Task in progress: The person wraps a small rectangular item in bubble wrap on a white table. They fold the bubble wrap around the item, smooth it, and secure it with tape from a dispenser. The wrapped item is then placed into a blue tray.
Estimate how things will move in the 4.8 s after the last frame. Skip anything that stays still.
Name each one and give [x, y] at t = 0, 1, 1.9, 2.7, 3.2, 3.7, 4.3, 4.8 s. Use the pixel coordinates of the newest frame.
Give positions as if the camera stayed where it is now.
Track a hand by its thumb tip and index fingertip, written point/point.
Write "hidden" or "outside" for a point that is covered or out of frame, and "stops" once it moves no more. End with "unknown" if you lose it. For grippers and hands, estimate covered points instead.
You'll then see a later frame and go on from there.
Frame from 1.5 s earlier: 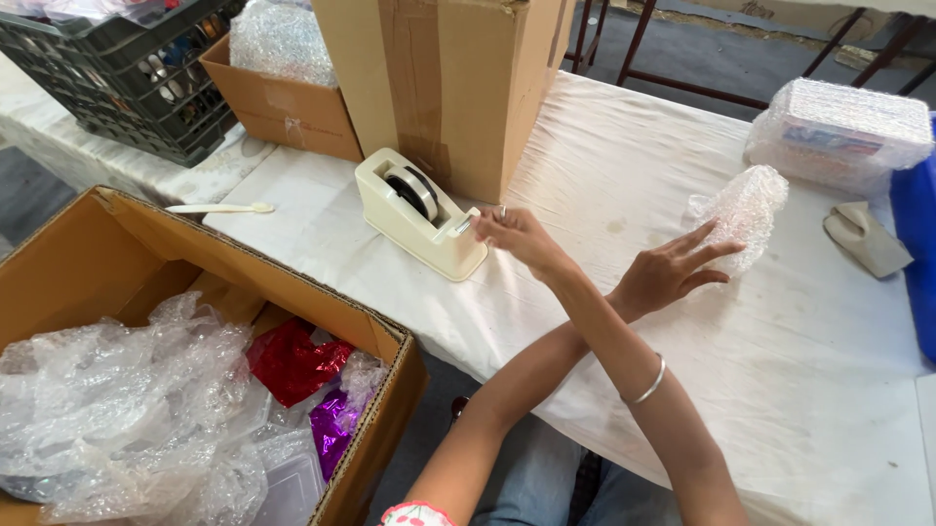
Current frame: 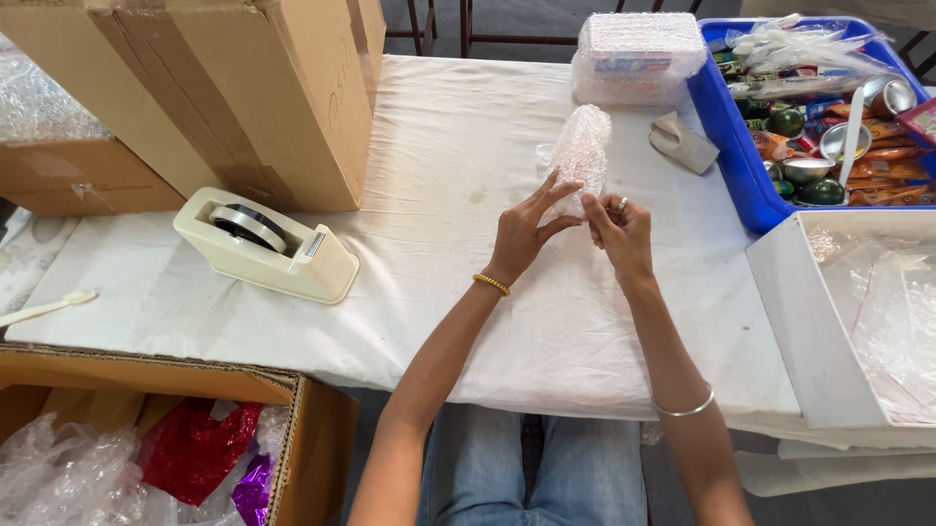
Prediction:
bubble-wrapped small plastic box: [581, 161] [576, 160] [588, 178] [572, 198] [579, 206] [582, 207] [599, 221] [593, 206]
left hand: [581, 226]/[577, 182] [575, 225]/[572, 181] [595, 267]/[609, 223] [562, 217]/[519, 155] [552, 197]/[522, 142] [553, 194]/[527, 170] [489, 165]/[488, 168] [541, 191]/[532, 186]
right hand: [588, 196]/[589, 221] [611, 184]/[640, 177] [605, 194]/[604, 186] [606, 210]/[611, 167] [604, 201]/[609, 176] [609, 196]/[612, 177] [641, 197]/[627, 178] [620, 194]/[625, 171]

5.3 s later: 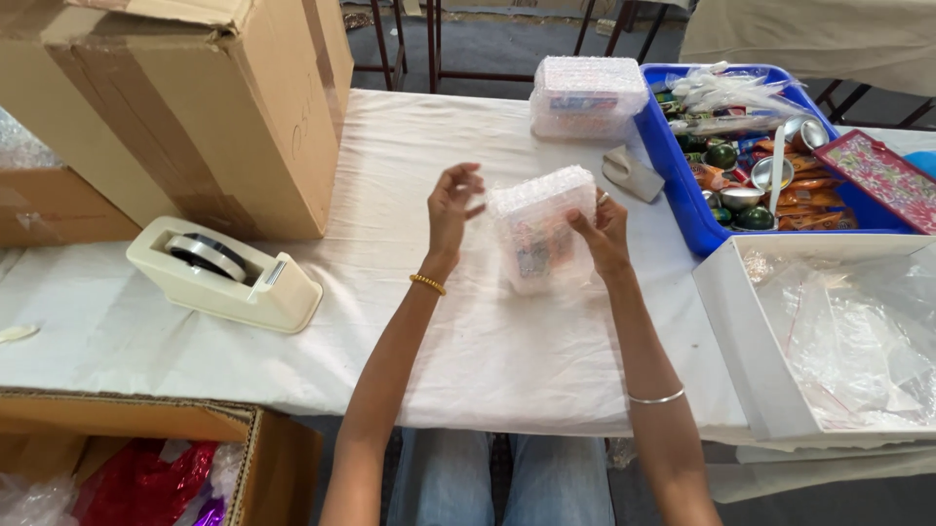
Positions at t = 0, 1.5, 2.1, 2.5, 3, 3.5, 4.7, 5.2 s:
bubble-wrapped small plastic box: [544, 226] [524, 210] [530, 208] [526, 212] [518, 218] [505, 200] [524, 205] [533, 206]
left hand: [472, 177]/[479, 166] [488, 230]/[469, 173] [499, 233]/[489, 171] [511, 226]/[495, 164] [509, 255]/[514, 192] [487, 216]/[479, 173] [502, 225]/[499, 195] [497, 228]/[494, 198]
right hand: [572, 210]/[569, 187] [487, 241]/[497, 230] [488, 248]/[507, 215] [509, 234]/[527, 210] [508, 233]/[518, 197] [482, 227]/[495, 210] [278, 273]/[308, 284] [406, 229]/[403, 241]

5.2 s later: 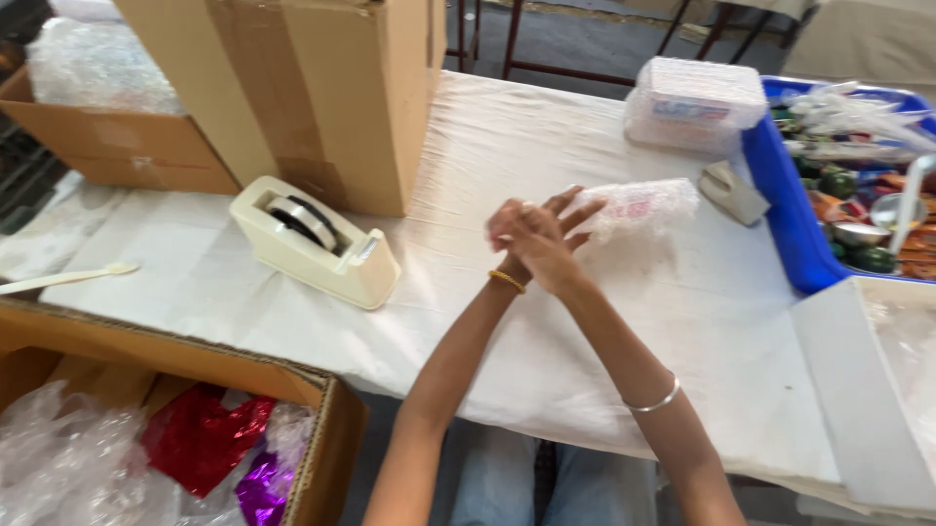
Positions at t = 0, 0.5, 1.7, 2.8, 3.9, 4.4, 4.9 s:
bubble-wrapped small plastic box: [636, 212] [626, 211] [615, 203] [606, 180] [611, 212] stops
left hand: [590, 229]/[598, 198] [597, 234]/[617, 217] [577, 230]/[581, 196] [574, 226]/[604, 213] [563, 201]/[558, 176] [570, 196]/[559, 181] [576, 196]/[564, 182]
right hand: [511, 220]/[505, 232] [644, 200]/[636, 216] [596, 229]/[623, 240] [619, 210]/[607, 205] [490, 215]/[501, 199] [343, 219]/[358, 231] [395, 249]/[412, 257]

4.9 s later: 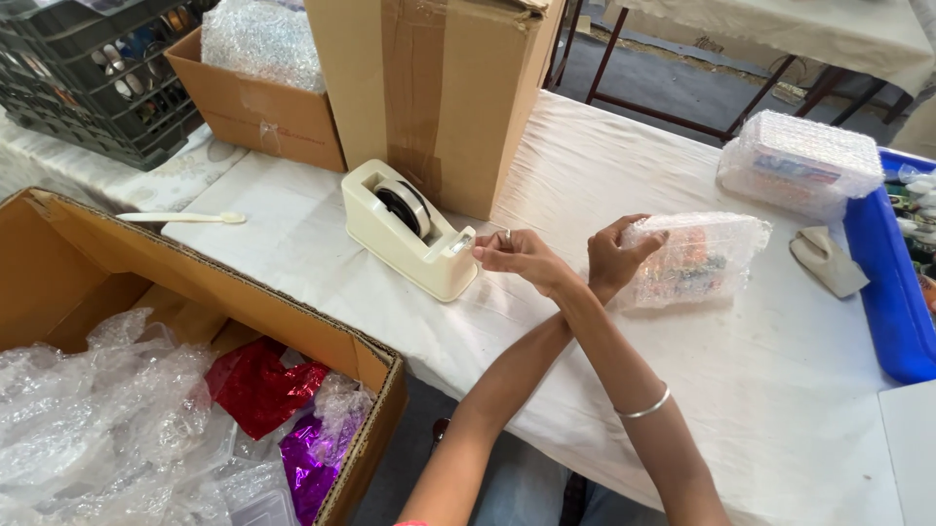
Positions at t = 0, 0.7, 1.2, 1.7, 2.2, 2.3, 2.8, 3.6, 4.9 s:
bubble-wrapped small plastic box: [690, 262] [678, 269] [675, 273] [686, 276] [697, 280] [698, 282] [685, 274] [687, 228] [796, 142]
left hand: [663, 236]/[651, 219] [659, 238]/[650, 220] [662, 242]/[655, 222] [668, 253]/[662, 229] [679, 269]/[678, 239] [679, 269]/[679, 239] [669, 257]/[657, 221] [660, 227]/[637, 195] [785, 110]/[735, 122]
right hand: [479, 253]/[492, 263] [682, 228]/[697, 229] [670, 250]/[686, 225] [689, 240]/[692, 222] [698, 258]/[695, 238] [697, 255]/[693, 238] [752, 216]/[751, 210] [760, 260]/[742, 264] [729, 278]/[721, 280]

